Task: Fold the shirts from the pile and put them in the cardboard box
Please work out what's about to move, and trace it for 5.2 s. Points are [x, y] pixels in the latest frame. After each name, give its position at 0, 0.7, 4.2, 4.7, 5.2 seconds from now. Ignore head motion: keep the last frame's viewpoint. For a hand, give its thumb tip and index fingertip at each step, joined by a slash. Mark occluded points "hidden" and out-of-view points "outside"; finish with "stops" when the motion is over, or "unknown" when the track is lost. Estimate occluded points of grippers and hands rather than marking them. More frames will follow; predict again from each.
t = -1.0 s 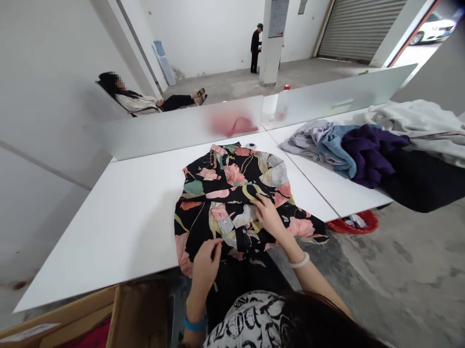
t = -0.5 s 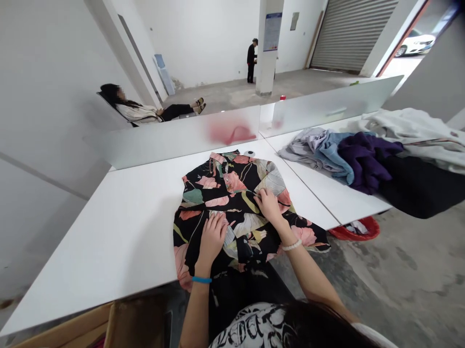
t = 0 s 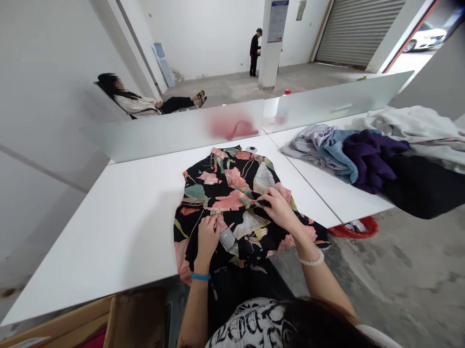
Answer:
black floral shirt: [234, 206] [234, 206] [231, 211] [232, 215] [232, 220]
left hand: [218, 222]/[221, 216] [200, 224]/[201, 216] [203, 297]/[199, 294] unknown
right hand: [266, 205]/[257, 202] [265, 257]/[259, 256] [316, 269]/[315, 263] [270, 263]/[267, 261] unknown

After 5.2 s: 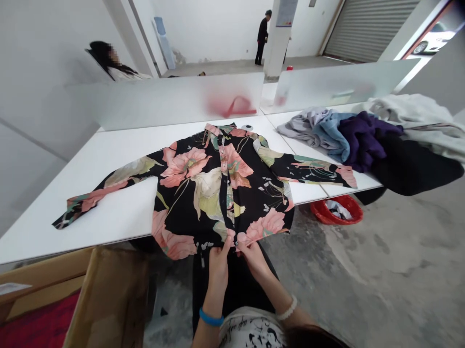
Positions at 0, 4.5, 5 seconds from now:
black floral shirt: [219, 186] [220, 179] [212, 177]
left hand: [232, 236]/[231, 232] [230, 220]/[235, 206] [188, 232]/[191, 220]

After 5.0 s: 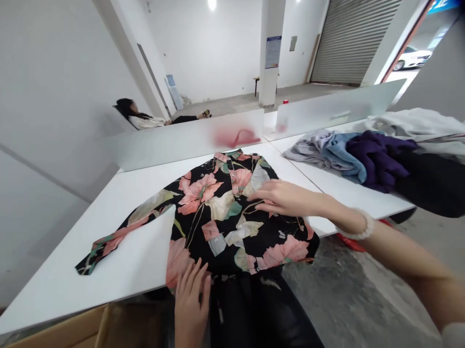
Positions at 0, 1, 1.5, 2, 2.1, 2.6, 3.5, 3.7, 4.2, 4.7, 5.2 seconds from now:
black floral shirt: [229, 215] [236, 217] [234, 213] [232, 211] [234, 211] stops
left hand: [207, 281]/[209, 265] [185, 237]/[177, 236] unknown
right hand: [256, 208]/[250, 206] [316, 258]/[314, 247] [268, 240]/[260, 235] [234, 230]/[227, 225] [239, 222]/[233, 218] [265, 206]/[249, 204] [261, 210]/[253, 204] [251, 224]/[255, 209] [265, 223]/[261, 223] [280, 229]/[275, 232] [254, 247]/[250, 231]

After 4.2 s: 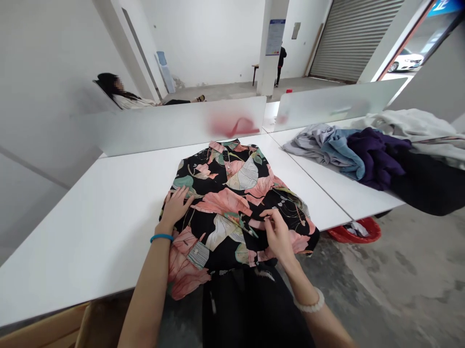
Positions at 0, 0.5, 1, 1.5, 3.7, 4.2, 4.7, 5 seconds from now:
black floral shirt: [231, 206] [230, 205] [233, 204] [232, 204] [236, 225] [225, 195] [229, 197] [230, 200]
left hand: [192, 197]/[190, 188] [192, 196]/[190, 188] [185, 197]/[187, 191] [145, 314]/[146, 305] [158, 248]/[174, 242] [231, 218]/[224, 202] [192, 230]/[182, 219] [194, 230]/[184, 218]
right hand: [265, 217]/[261, 217] [280, 224]/[274, 226] [252, 240]/[248, 224] [254, 244]/[251, 224] unknown

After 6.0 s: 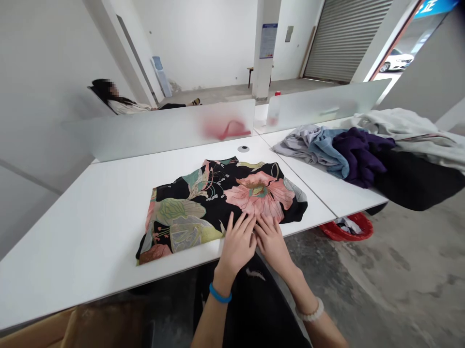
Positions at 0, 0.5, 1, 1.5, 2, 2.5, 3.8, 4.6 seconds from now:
black floral shirt: [220, 203] [218, 203] [224, 219] [226, 219] [223, 220] [188, 224] [191, 219] [179, 224]
left hand: [252, 232]/[256, 218] [247, 226]/[255, 218] [248, 250]/[257, 248] [250, 223]/[245, 208] [217, 232]/[219, 221] [139, 241]/[155, 223] [174, 208]/[160, 208] [153, 205]/[154, 206]
right hand: [259, 233]/[250, 219] [278, 244]/[272, 251] [295, 237]/[288, 232] [308, 237]/[306, 227] [302, 228]/[301, 221] [211, 195]/[210, 191] [216, 192]/[219, 178] [201, 182]/[193, 171]

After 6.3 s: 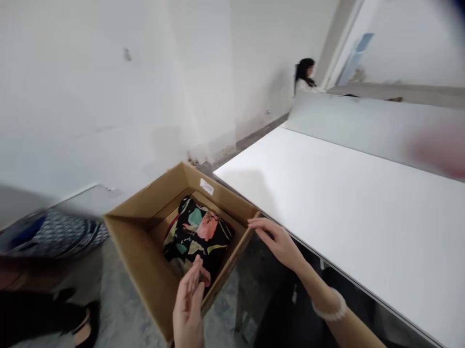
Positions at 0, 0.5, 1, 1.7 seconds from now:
left hand: [202, 279]/[198, 264] [357, 287]/[361, 282] outside outside
right hand: [256, 227]/[247, 227] outside/[434, 322] unknown

